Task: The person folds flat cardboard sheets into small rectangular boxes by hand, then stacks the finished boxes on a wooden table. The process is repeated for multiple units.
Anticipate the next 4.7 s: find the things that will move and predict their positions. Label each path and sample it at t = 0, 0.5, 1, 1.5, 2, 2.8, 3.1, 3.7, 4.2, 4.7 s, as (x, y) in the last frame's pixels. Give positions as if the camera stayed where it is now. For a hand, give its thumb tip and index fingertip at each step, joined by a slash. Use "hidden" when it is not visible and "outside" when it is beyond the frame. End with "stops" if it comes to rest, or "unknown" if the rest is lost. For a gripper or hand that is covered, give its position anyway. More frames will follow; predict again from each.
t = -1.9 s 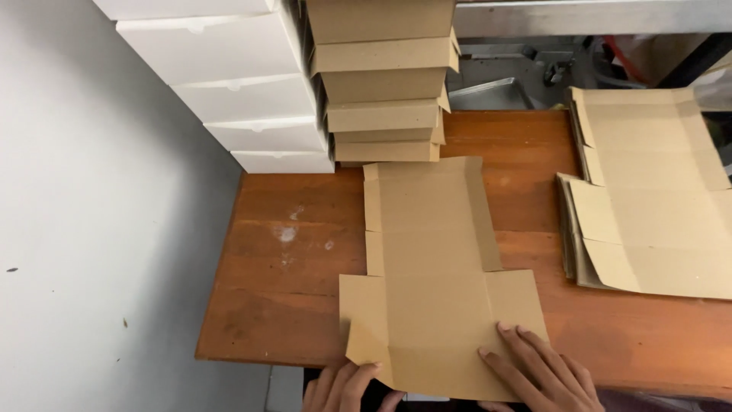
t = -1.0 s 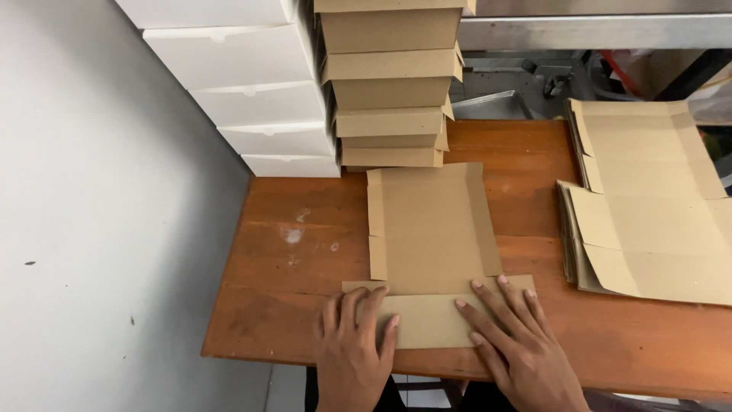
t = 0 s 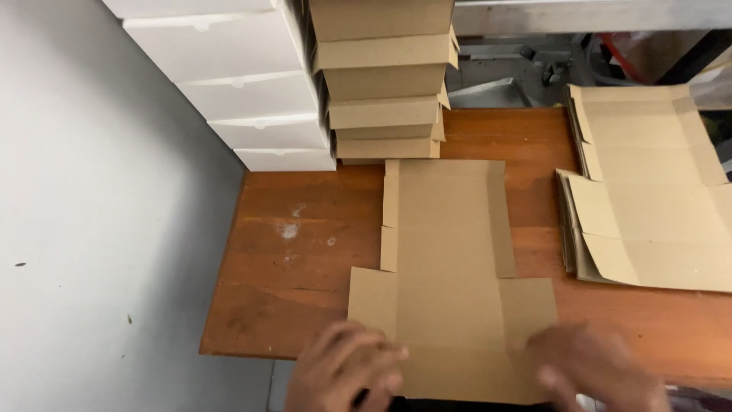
brown cardboard box blank: (448, 284) (450, 286) (449, 292) (447, 296) (455, 297) (452, 287) (446, 278) (439, 286) (435, 283) (436, 265)
left hand: (397, 374)/(404, 353) (393, 271)/(393, 249) (410, 279)/(398, 267) (390, 232)/(378, 218) (409, 236)/(405, 221) (391, 208)/(404, 177) (388, 194)/(396, 184) (357, 252)/(406, 249) (362, 243)/(408, 222) (376, 182)/(386, 185)
right hand: (530, 361)/(515, 337) (511, 270)/(505, 255) (493, 277)/(492, 263) (500, 238)/(500, 206) (483, 236)/(474, 220) (500, 194)/(504, 173) (497, 200)/(496, 186) (508, 267)/(468, 269) (524, 259)/(468, 249) (488, 209)/(481, 211)

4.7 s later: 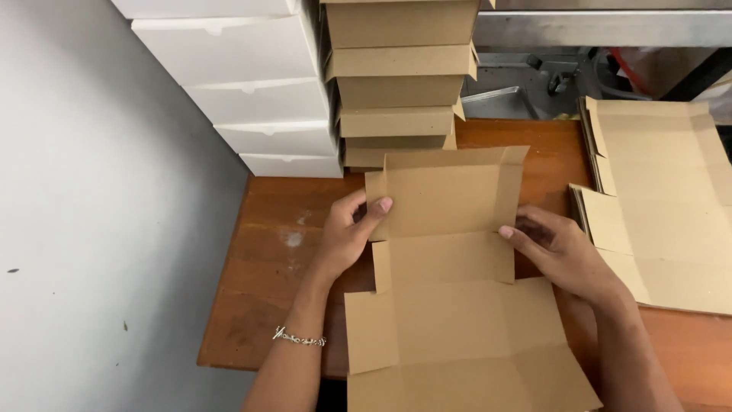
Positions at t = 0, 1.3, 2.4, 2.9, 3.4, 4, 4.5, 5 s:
brown cardboard box blank: (448, 286) (460, 267) (463, 268) (462, 271) stops
left hand: (389, 198)/(398, 200) (409, 249)/(405, 268) (418, 274)/(407, 261) (419, 278)/(412, 262) (414, 290)/(414, 264) (387, 260)/(384, 245) (453, 326)/(447, 310) (376, 320)/(388, 307)
right hand: (504, 229)/(496, 230) (574, 200)/(562, 199) (552, 367)/(580, 325) (532, 383)/(546, 312) (475, 367)/(503, 295) (546, 360)/(577, 334) (522, 358)/(507, 337) (536, 358)/(538, 339)

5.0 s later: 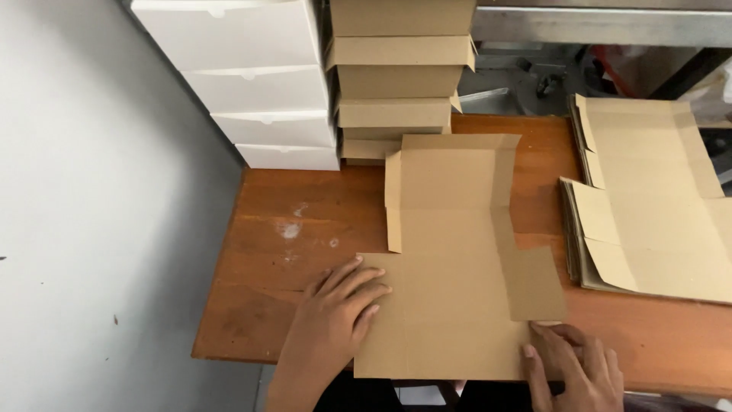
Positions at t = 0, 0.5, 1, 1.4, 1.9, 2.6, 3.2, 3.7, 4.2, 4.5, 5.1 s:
brown cardboard box blank: (454, 261) (455, 261) (456, 262) (452, 248) (448, 231) (440, 227) (447, 221) (455, 231) (462, 247) (465, 254) (459, 255)
left hand: (375, 307)/(386, 295) (353, 355)/(347, 349) (390, 334)/(398, 300) (380, 301)/(380, 265) (379, 225)/(377, 215) (386, 270)/(352, 241) (396, 258)/(361, 202) (398, 285)/(378, 209) (396, 302)/(383, 227) (405, 316)/(380, 224) (395, 297)/(388, 224)
right hand: (531, 343)/(533, 325) (559, 362)/(592, 336) (555, 368)/(553, 309) (541, 329)/(562, 300) (515, 290)/(541, 241) (508, 250)/(510, 242) (508, 258)/(510, 253) (511, 276)/(511, 263) (519, 299)/(516, 289) (519, 302)/(517, 288) (513, 299)/(518, 292)

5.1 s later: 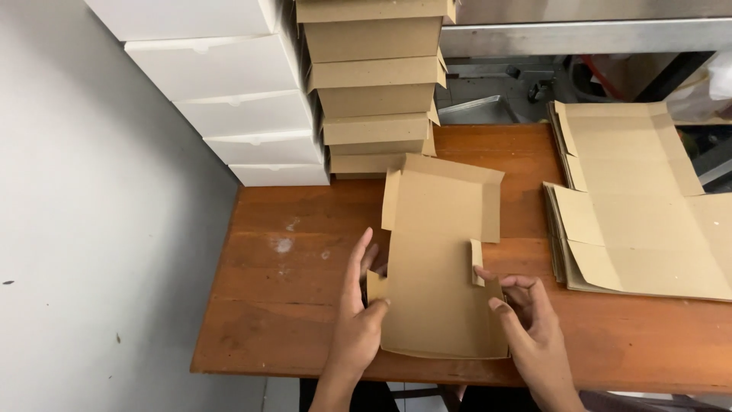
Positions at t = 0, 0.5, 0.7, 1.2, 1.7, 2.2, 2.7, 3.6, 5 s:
brown cardboard box blank: (440, 259) (454, 319) (451, 314) (448, 292) (447, 290) (445, 277) stops
left hand: (381, 301)/(371, 232) (409, 296)/(387, 245) (395, 282)/(396, 254) (364, 291)/(361, 249) (358, 275)/(372, 278) (385, 286)/(381, 259) (387, 283)/(369, 244) (406, 340)/(398, 270) (388, 305)/(398, 277)
right hand: (495, 299)/(500, 292) (508, 282)/(510, 262) (516, 282)/(519, 252) (492, 281)/(485, 251) (489, 285)/(489, 251) (492, 266)/(488, 250) (502, 288)/(500, 247) (498, 304)/(495, 270) (526, 305)/(517, 281)

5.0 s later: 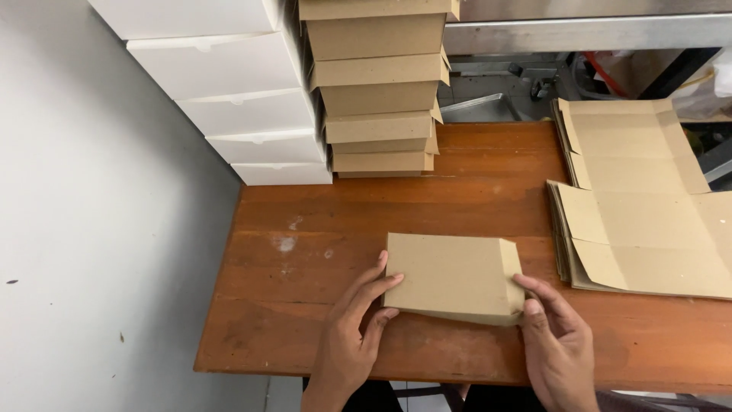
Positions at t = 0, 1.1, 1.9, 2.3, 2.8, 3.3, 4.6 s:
left hand: (391, 305)/(401, 277) (394, 303)/(406, 276) (394, 304)/(406, 276) (395, 304)/(407, 276) (397, 304)/(409, 276) (395, 304)/(403, 272) (423, 301)/(434, 291)
right hand: (530, 305)/(521, 280) (548, 317)/(534, 272) (543, 304)/(535, 293) (533, 312)/(532, 298) (517, 310)/(519, 287) (491, 310)/(492, 278) (496, 301)/(477, 286)

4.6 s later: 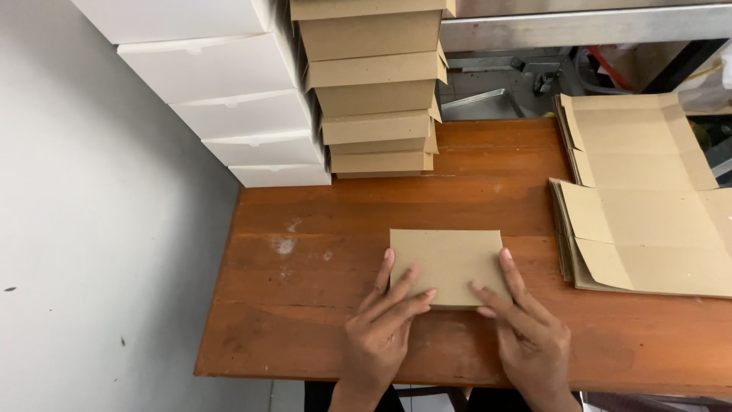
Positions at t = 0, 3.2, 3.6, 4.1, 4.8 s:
brown cardboard box blank: (446, 268) (444, 257) (443, 255) (439, 253) (427, 235)
left hand: (421, 304)/(432, 294) outside (485, 312)/(490, 303) (401, 278)/(399, 204) (403, 275)/(384, 187)
right hand: (496, 303)/(476, 288) (498, 293)/(497, 251) (509, 306)/(501, 255) (490, 292)/(492, 249) (470, 281)/(463, 218)

